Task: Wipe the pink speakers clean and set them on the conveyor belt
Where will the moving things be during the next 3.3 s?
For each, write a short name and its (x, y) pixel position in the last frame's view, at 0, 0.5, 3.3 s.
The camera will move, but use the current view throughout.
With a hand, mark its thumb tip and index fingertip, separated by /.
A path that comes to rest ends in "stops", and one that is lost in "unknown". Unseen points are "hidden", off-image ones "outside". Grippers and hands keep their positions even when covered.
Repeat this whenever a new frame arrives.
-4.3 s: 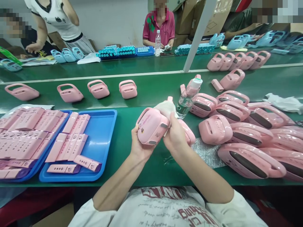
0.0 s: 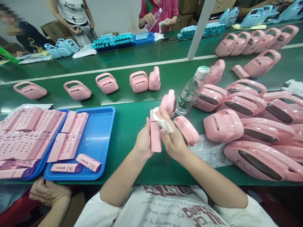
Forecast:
pink speaker with handle: (139, 83) (139, 83) (151, 141)
pink rectangular microphone: (155, 132) (145, 104) (160, 84)
left hand: (149, 114)/(160, 119) (146, 94)/(147, 99) (155, 112)/(149, 109)

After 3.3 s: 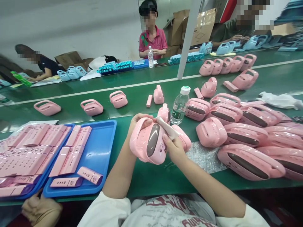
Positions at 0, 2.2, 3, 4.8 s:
white cleaning cloth: hidden (145, 137) (166, 126) (139, 151)
pink speaker with handle: (149, 141) (151, 122) (147, 135) (141, 122)
pink rectangular microphone: (90, 175) (90, 175) (90, 175) (143, 135)
left hand: (151, 121)/(146, 118) (138, 135)/(148, 129) (148, 152)/(139, 125) (124, 146)/(147, 145)

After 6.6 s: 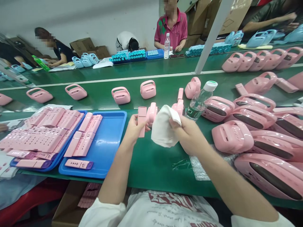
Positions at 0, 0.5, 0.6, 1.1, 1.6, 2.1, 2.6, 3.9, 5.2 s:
white cleaning cloth: (166, 126) hidden hidden hidden hidden (199, 107) (190, 122) (168, 138) (177, 127)
pink speaker with handle: (148, 90) (141, 87) (140, 87) (170, 91) stops
pink speaker with handle: (121, 96) (121, 96) (121, 96) (121, 96) (121, 96) (126, 91) (137, 113) (150, 152) (161, 129)
pink rectangular microphone: (142, 121) (139, 99) (131, 91) (133, 67) (139, 81) (159, 97) stops
left hand: (150, 117)/(143, 118) (153, 111)/(148, 105) (149, 106)/(145, 102) (149, 82)/(145, 78) (149, 86)/(147, 86) (128, 89)/(124, 83) (134, 99)/(133, 97) (158, 134)/(151, 132) (169, 146)/(159, 122)
right hand: (168, 118)/(169, 128) (144, 83)/(147, 81) (143, 88)/(145, 83) (157, 96)/(156, 97) (161, 110)/(154, 110) (202, 100)/(199, 100) (192, 117)/(185, 115) (171, 142)/(157, 135) (173, 142)/(177, 122)

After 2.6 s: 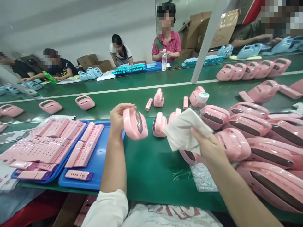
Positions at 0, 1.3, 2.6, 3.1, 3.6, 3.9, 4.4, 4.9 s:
white cleaning cloth: (186, 131) (167, 147) (173, 137) (167, 143) (162, 149) (176, 142) (181, 132) (149, 156)
pink speaker with handle: (135, 124) (149, 161) (159, 138) (169, 144) (160, 144) (161, 143) (159, 136) (147, 129)
left hand: (134, 110)/(133, 108) (156, 143)/(150, 142) (167, 155)/(157, 131) (170, 161)/(160, 134) (163, 153)/(159, 139) (166, 155)/(154, 134) (145, 131)/(157, 131) (137, 133)/(148, 135)
right hand: (187, 126)/(181, 124) (170, 151)/(156, 144) (170, 151)/(172, 132) unknown

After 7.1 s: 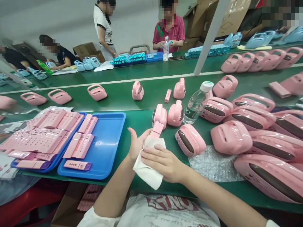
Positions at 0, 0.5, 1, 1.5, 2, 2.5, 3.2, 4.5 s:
white cleaning cloth: (150, 164) (178, 122) (166, 135) (153, 153) (157, 150) (177, 138) (149, 146) (168, 135)
pink speaker with handle: (160, 116) (160, 116) (160, 116) (160, 116) (160, 116) (150, 126) (147, 134) (146, 138)
pink rectangular microphone: (156, 132) (158, 136) (156, 136) (151, 100) (152, 99) stops
left hand: (131, 124)/(157, 132) (158, 128)/(165, 133) (154, 129)/(157, 133) (153, 102)/(150, 98) (154, 99)/(159, 97) (146, 121)/(140, 124) (143, 133)/(145, 131) (131, 132)/(145, 133)
right hand: (154, 164)/(141, 156) (178, 123)/(168, 120) (161, 140)/(155, 126) (154, 157)/(157, 168) (164, 142)/(153, 153) (185, 135)/(179, 129) (152, 151)/(143, 141) (167, 136)/(159, 140)

